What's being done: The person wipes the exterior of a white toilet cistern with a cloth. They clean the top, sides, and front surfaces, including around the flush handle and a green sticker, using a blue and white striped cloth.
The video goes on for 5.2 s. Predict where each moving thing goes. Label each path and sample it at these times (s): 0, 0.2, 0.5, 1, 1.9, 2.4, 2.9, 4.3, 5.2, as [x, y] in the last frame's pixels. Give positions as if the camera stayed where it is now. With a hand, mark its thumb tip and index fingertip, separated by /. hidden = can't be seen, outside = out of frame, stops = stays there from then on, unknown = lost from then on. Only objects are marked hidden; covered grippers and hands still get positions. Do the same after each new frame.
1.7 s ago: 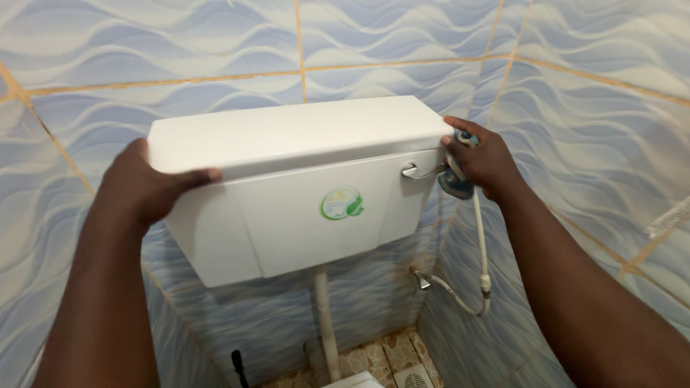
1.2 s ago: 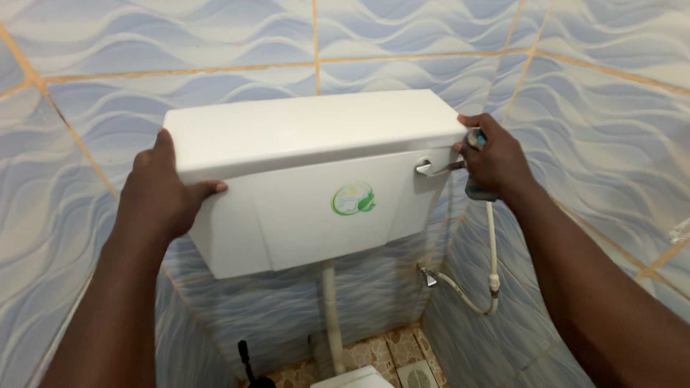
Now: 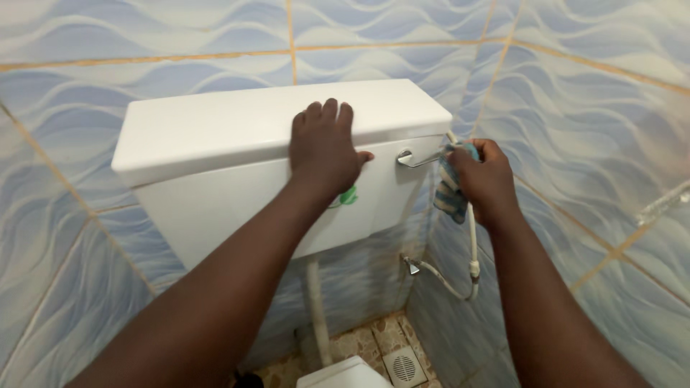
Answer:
blue and white striped cloth: [453, 185] [436, 146] [414, 146] [420, 148] [408, 152] [424, 212] [389, 183] [410, 177] [430, 204]
left hand: [367, 157]/[343, 108] [374, 150]/[344, 103] [378, 146]/[347, 98] [380, 149]/[348, 101] [380, 147]/[348, 103] [387, 147]/[350, 99] [390, 151]/[350, 98] [393, 149]/[353, 98] [393, 142]/[354, 94]
right hand: [454, 153]/[460, 151] [423, 144]/[434, 134] [406, 149]/[412, 140] [410, 150]/[410, 143] [406, 153]/[404, 142] [449, 182]/[441, 181] [412, 162]/[414, 155] [423, 151]/[429, 151] [449, 179]/[442, 180]

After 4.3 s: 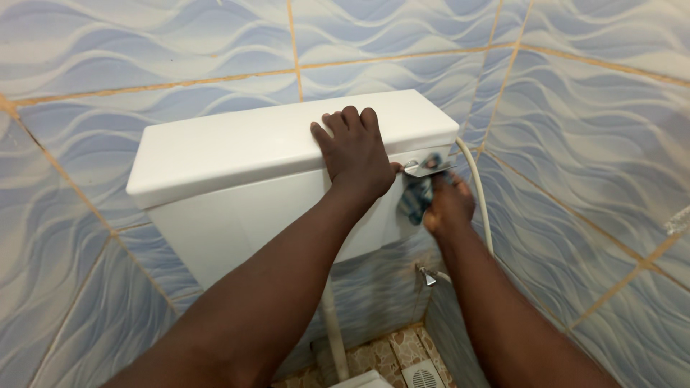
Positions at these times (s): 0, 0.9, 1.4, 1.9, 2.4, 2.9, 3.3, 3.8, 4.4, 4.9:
blue and white striped cloth: [419, 192] [441, 219] [454, 162] [430, 166] [418, 170] [420, 170] [458, 185] [458, 182] [453, 185] [441, 190]
left hand: [400, 166]/[360, 116] [400, 159]/[361, 113] [409, 167]/[417, 179] [411, 169]/[417, 173] [411, 169]/[416, 175] [409, 168]/[414, 175] [413, 167]/[416, 176] [415, 162]/[418, 174] [414, 164]/[417, 176] [417, 164]/[414, 179]
right hand: [432, 166]/[439, 166] [460, 194]/[453, 195] [440, 153]/[454, 153] [425, 169]/[431, 163] [424, 175]/[424, 166] [425, 174]/[430, 164] [467, 150]/[464, 152] [467, 151]/[461, 153] [472, 156]/[461, 156] [461, 166]/[448, 163]

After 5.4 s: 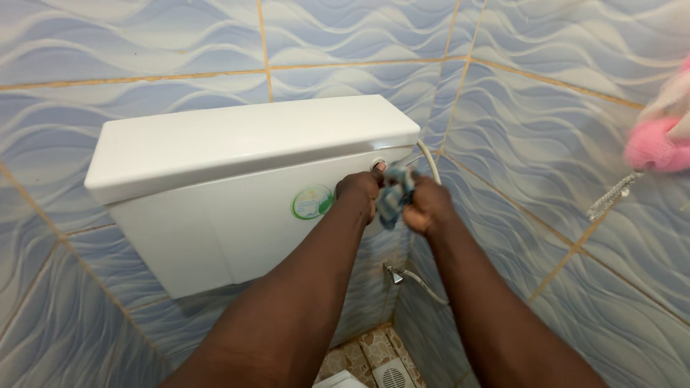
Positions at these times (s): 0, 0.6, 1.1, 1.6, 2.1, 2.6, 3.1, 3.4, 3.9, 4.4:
blue and white striped cloth: [395, 194] [407, 205] [385, 200] [389, 202] [390, 199] [399, 192] [401, 189] [390, 200] [393, 199] [438, 173]
right hand: [412, 172]/[398, 169] [412, 182]/[411, 180] [392, 179]/[397, 176] [402, 177]/[396, 175] [404, 174]/[398, 174] [413, 170]/[405, 170] [416, 171]/[409, 171] [403, 178]/[397, 176] [404, 176]/[398, 176] [451, 156]/[448, 154]

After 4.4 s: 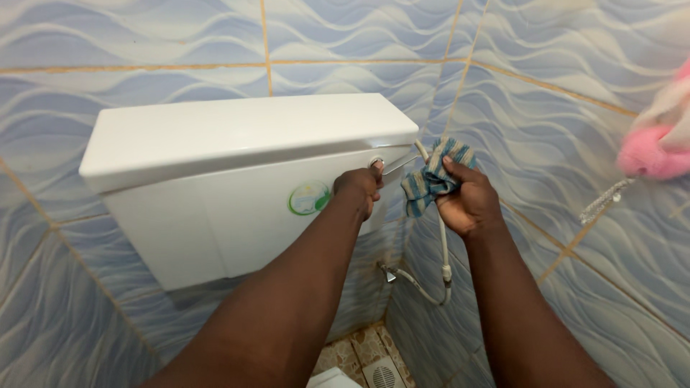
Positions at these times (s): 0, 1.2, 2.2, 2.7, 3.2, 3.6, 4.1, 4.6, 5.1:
blue and white striped cloth: [434, 176] [412, 161] [380, 161] [384, 155] [379, 156] [376, 183] [370, 213] [374, 198] [372, 198]
left hand: [383, 164]/[380, 177] [380, 161]/[382, 172] [367, 190]/[379, 173] [364, 188]/[380, 170] [365, 185]/[381, 172] [364, 183]/[368, 188] [364, 186]/[364, 193] [363, 174]/[366, 179] [361, 173]/[360, 179]
right hand: [448, 159]/[445, 157] [416, 171]/[412, 148] [372, 168]/[384, 149] [370, 162]/[388, 151] [368, 166]/[384, 153] [365, 185]/[379, 174] [394, 169]/[397, 173] [384, 166]/[382, 165] [385, 165]/[385, 167]

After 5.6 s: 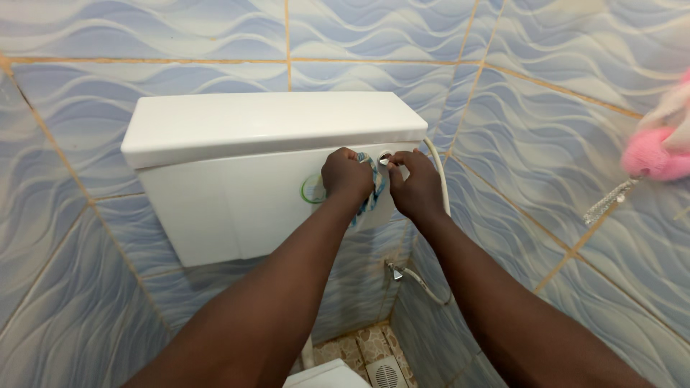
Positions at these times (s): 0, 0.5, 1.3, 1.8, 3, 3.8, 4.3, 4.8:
blue and white striped cloth: [371, 188] [387, 158] [383, 162] [382, 157] [398, 216] [405, 157] [403, 156] [397, 174]
left hand: [365, 165]/[360, 167] [382, 157]/[382, 156] [376, 162]/[379, 158] [378, 161]/[381, 161] [396, 182]/[393, 180] [387, 160]/[390, 168] [383, 164]/[386, 169] [380, 158]/[384, 172]
right hand: [391, 165]/[393, 162] [393, 167]/[394, 164] [395, 169]/[396, 165] [396, 169]/[394, 164] [417, 180]/[406, 180] [392, 151]/[400, 150] [390, 155]/[397, 151] [381, 151]/[391, 153]

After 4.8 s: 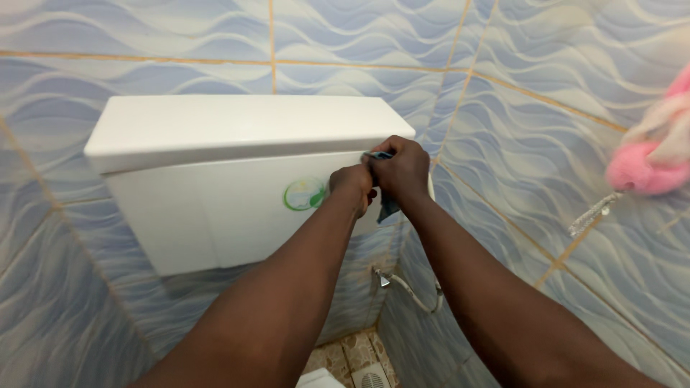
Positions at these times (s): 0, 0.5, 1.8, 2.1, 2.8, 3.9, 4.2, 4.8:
blue and white striped cloth: [383, 178] [418, 168] [361, 102] [301, 113] [364, 100] [350, 103] [241, 106] [214, 101]
left hand: [366, 161]/[370, 175] [259, 133]/[254, 122] [242, 142]/[217, 118] [252, 148]/[225, 120] [264, 153]/[225, 121] stops
right hand: [366, 154]/[376, 156] [432, 136]/[437, 135] [353, 93]/[360, 76] [297, 112]/[300, 105] [357, 102]/[362, 111] [349, 104]/[359, 109] [258, 111]/[256, 106] [232, 104]/[224, 99]

